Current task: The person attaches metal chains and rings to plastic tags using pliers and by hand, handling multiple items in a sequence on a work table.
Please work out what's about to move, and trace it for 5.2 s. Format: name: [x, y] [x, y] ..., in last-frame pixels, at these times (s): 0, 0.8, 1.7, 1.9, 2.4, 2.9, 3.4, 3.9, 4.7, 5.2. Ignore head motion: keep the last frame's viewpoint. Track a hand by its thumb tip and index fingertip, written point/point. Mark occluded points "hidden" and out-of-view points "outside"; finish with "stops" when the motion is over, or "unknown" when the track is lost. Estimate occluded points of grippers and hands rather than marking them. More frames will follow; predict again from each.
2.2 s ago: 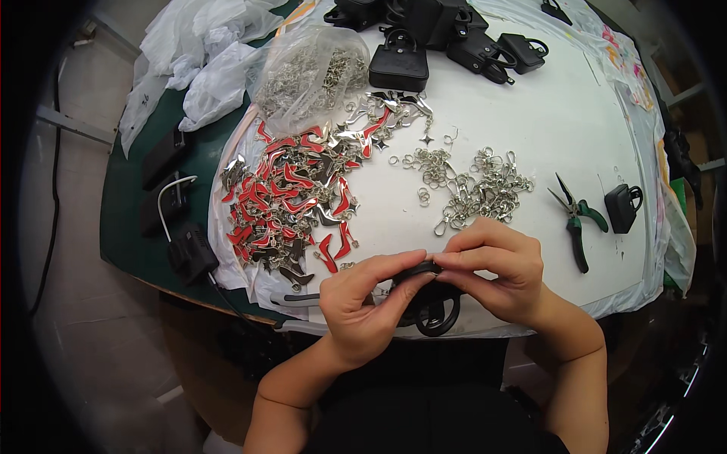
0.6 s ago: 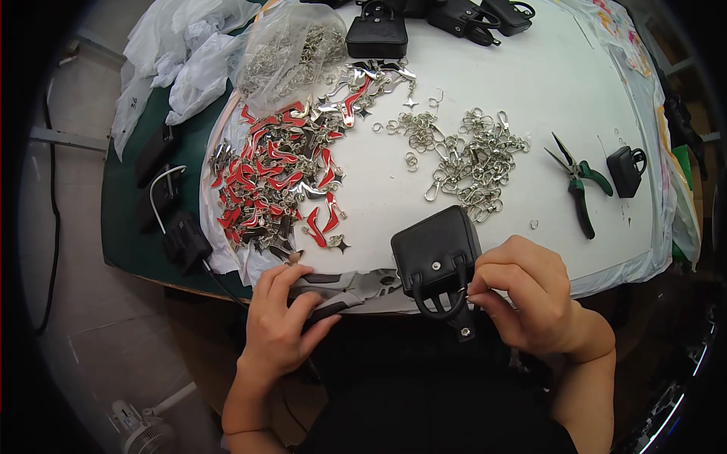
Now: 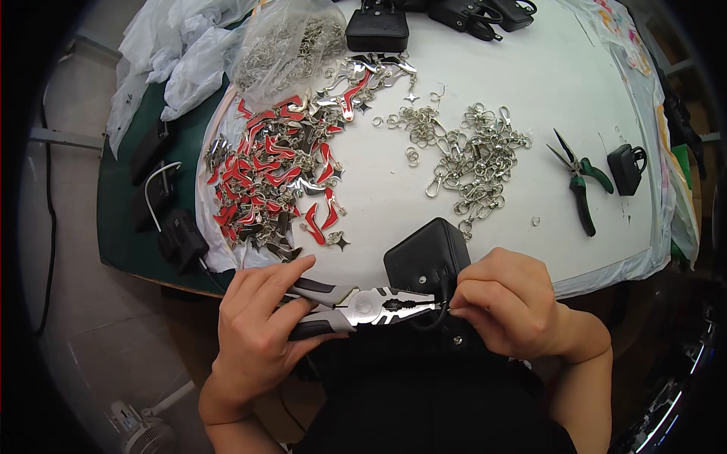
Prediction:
grey-handled combination pliers: [346, 309] [347, 301] [321, 300] [323, 303] [322, 298] [325, 282] [345, 282] stops
green-handled needle-nose pliers: [579, 174] [579, 174] [512, 292] [517, 297] [515, 303] [533, 282] [530, 284] [581, 182] [585, 164] [585, 164]
black miniature handbag: [427, 261] [421, 261] [402, 254] [403, 250] [399, 243] [421, 244] [425, 252] [414, 252] [218, 381] hidden
silver clasp with chain: hidden [465, 284] [446, 292] [446, 290] [446, 289] [467, 272] [470, 272] [453, 274] [261, 356] hidden
left hand: [335, 335]/[302, 310] [308, 316]/[292, 290] [282, 303]/[279, 269] [281, 310]/[278, 270] [287, 300]/[278, 252] [319, 306]/[296, 266] [422, 342]/[389, 291] [425, 239]/[416, 225] [239, 392]/[239, 361] [270, 351]/[270, 302]
right hand: [452, 302]/[459, 294] [495, 274]/[514, 220] [520, 319]/[535, 240] [515, 334]/[533, 255] [510, 351]/[523, 276] [523, 326]/[545, 251] [523, 319]/[547, 247] [576, 203]/[584, 178] [437, 170]/[430, 157] [392, 128]/[395, 125]

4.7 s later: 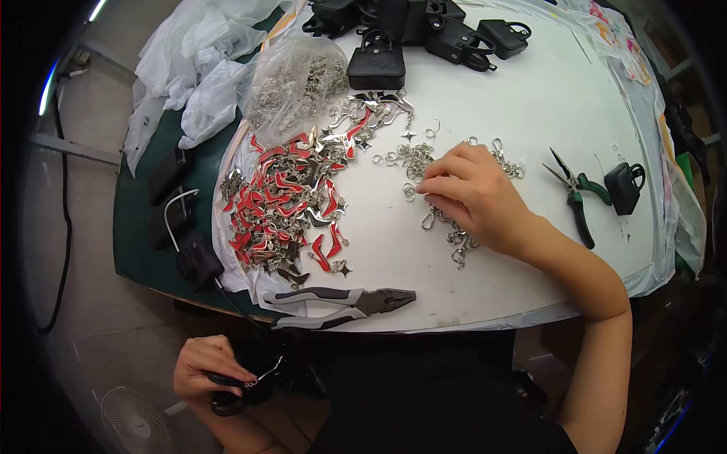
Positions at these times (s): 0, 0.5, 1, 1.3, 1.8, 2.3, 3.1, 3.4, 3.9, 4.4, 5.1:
black miniature handbag: [376, 66] [376, 66] [376, 66] [376, 66] [376, 66] [376, 66] [376, 66] [376, 66] [380, 62] [380, 99] [435, 225]
silver clasp with chain: hidden hidden hidden hidden hidden [428, 172] [470, 141] [480, 153] [511, 167] [519, 174] [479, 243]
small silver jump ring: hidden hidden [484, 177] [506, 168] [499, 173] [497, 173] [495, 175] [486, 182] [508, 171] [523, 167] [483, 218]
left hand: [246, 402]/[247, 374] [277, 366]/[278, 322] [423, 51]/[404, 30] [435, 176]/[450, 163] [432, 185]/[435, 177] [424, 156]/[425, 146] [461, 144]/[465, 139] [472, 154]/[477, 150] [433, 98]/[413, 75] [386, 101]/[377, 59] [450, 272]/[470, 232]
right hand: [433, 202]/[425, 190] [392, 162]/[395, 159] [492, 185]/[487, 172] [511, 174]/[509, 165] [505, 178]/[504, 169] [500, 181]/[499, 171] [500, 181]/[496, 170] [493, 187]/[486, 178] [510, 179]/[512, 175] [522, 172]/[525, 167] [485, 229]/[488, 219]

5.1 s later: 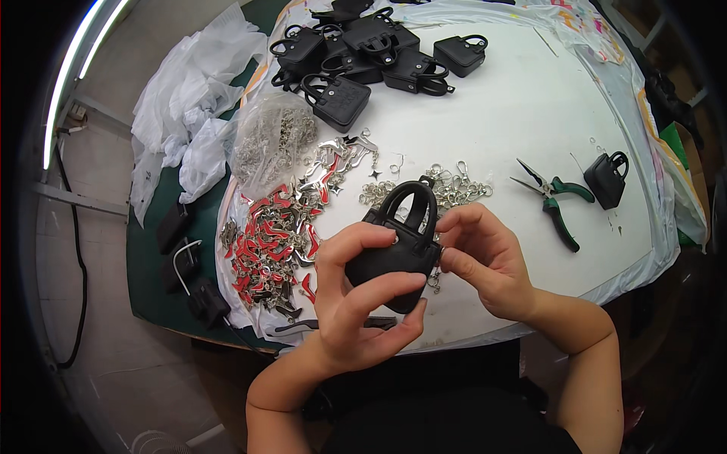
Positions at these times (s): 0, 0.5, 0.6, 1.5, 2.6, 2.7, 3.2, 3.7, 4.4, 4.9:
grey-handled combination pliers: [304, 329] [304, 329] [304, 329] [331, 334] [326, 344] [326, 344] [324, 340] [305, 336] [298, 337] [299, 337]
green-handled needle-nose pliers: [550, 195] [550, 195] [550, 195] [550, 195] [550, 195] [550, 195] [550, 195] [557, 199] [463, 325] [466, 322]
black miniature handbag: [393, 259] [391, 270] [384, 279] [379, 325] [379, 337] [379, 338] [412, 330] [392, 327] [361, 335] [355, 333]
silver clasp with chain: [436, 270] [434, 284] [432, 286] hidden hidden hidden [421, 318] [389, 313] [373, 313] [371, 310]
small silver jump ring: [438, 246] [429, 271] [427, 276] [410, 315] [400, 334] [400, 333] [400, 334] [380, 330] [369, 331] [368, 327]
left hand: [415, 298]/[413, 264] [406, 299]/[363, 231] [392, 304]/[354, 246] [332, 352]/[310, 344] [298, 365]/[275, 346] [298, 365]/[275, 346] [297, 358]/[279, 343] [283, 347]/[273, 311] [270, 348]/[260, 308] [263, 346]/[253, 307]
right hand: [441, 256]/[444, 246] [437, 265]/[436, 258] [434, 263]/[436, 253] [416, 315]/[416, 312] [408, 332]/[408, 332] [409, 331]/[409, 332] [449, 306]/[454, 267] [555, 222]/[566, 191] [471, 356]/[467, 298] [475, 357]/[471, 300]

